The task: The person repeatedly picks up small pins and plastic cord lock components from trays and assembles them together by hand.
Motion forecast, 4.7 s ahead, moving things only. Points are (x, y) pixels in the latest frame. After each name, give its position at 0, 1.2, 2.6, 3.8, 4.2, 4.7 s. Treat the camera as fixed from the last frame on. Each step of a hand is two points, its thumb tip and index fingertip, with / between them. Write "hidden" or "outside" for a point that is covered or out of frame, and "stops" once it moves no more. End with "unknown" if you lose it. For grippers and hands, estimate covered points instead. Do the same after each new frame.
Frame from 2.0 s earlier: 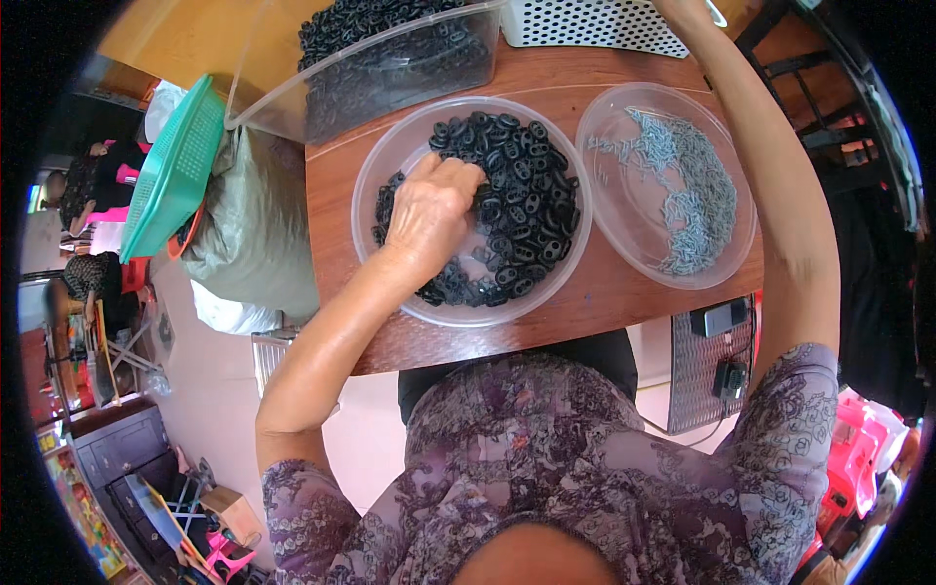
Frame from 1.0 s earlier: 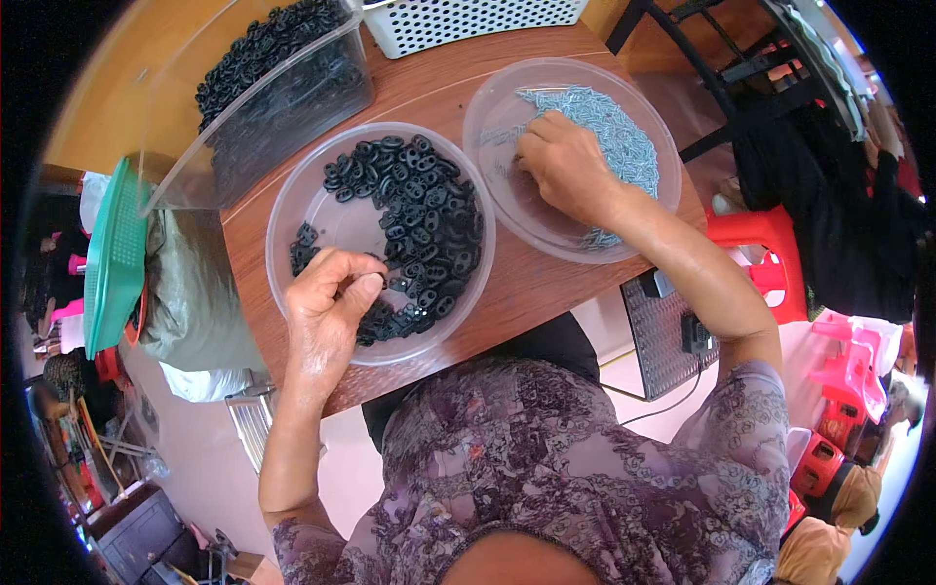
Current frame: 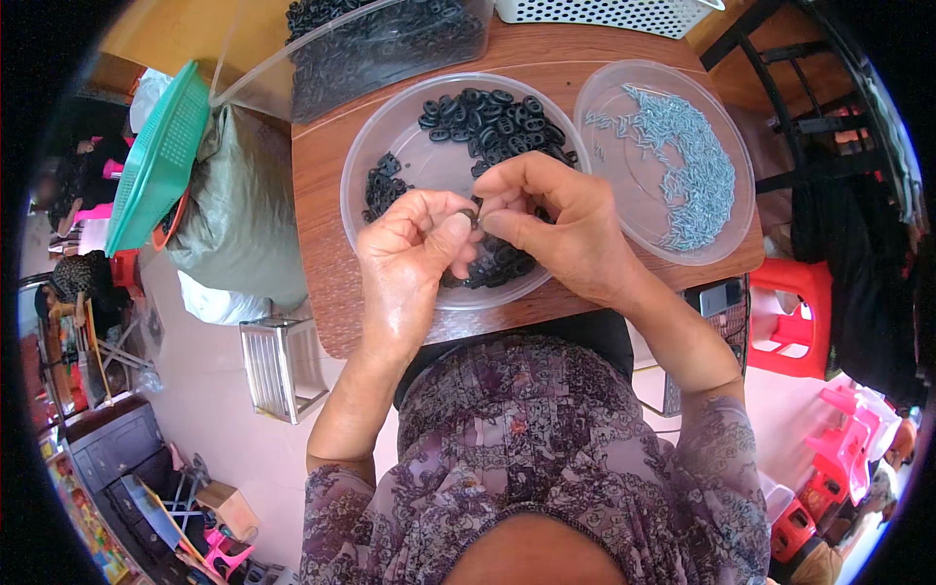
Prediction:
small black cord lock insert: (468, 216) (447, 222) (435, 208) (445, 216) (445, 205) (450, 212)
black oval cord lock housing: hidden hidden (459, 181) (450, 210) (449, 202) (453, 209)
left hand: (465, 214)/(469, 207) (445, 224)/(448, 221) (423, 202)/(427, 188) (440, 219)/(436, 205) (442, 208)/(435, 182) (442, 220)/(437, 188)
right hand: (492, 216)/(489, 193) (471, 211)/(468, 197) (475, 182)/(461, 169) (468, 204)/(459, 199) (468, 219)/(461, 205) (465, 237)/(464, 198)

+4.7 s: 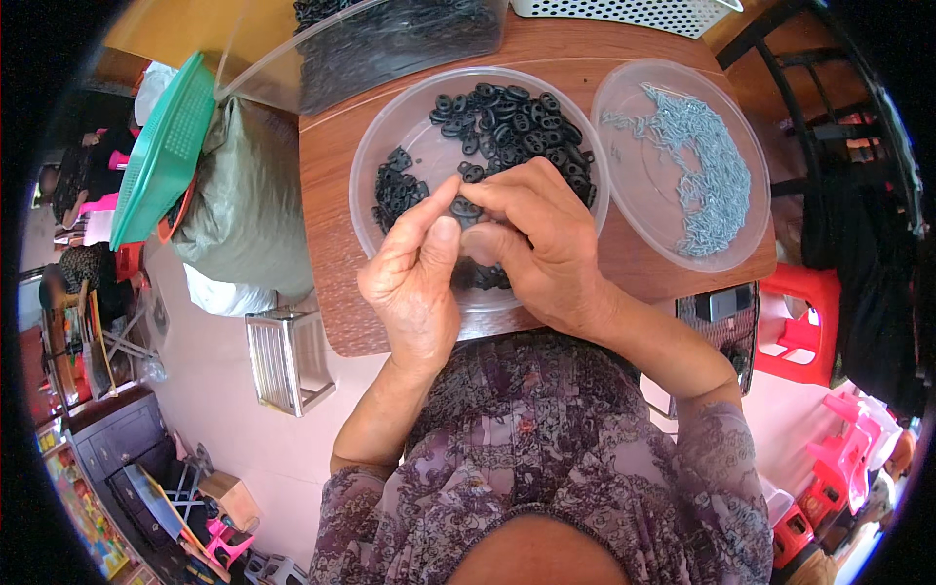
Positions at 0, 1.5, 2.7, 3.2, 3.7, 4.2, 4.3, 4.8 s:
small black cord lock insert: (464, 211) (456, 229) hidden hidden hidden hidden hidden hidden
black oval cord lock housing: (467, 208) (459, 226) hidden hidden hidden hidden hidden hidden
small black cord lock insert: hidden hidden hidden (460, 193) (466, 216) (473, 222) stops
left hand: (455, 219)/(450, 185) (431, 238)/(438, 219) (455, 182)/(475, 166) (440, 192)/(455, 170) (472, 222)/(461, 213) (470, 216)/(474, 213) (471, 215)/(478, 214) (473, 225)/(475, 219)
right hand: (478, 236)/(479, 197) (459, 251)/(467, 215) outside (673, 35)/(672, 29) (608, 161)/(603, 150) (617, 165)/(621, 164) (587, 192)/(592, 188) (502, 231)/(507, 226)

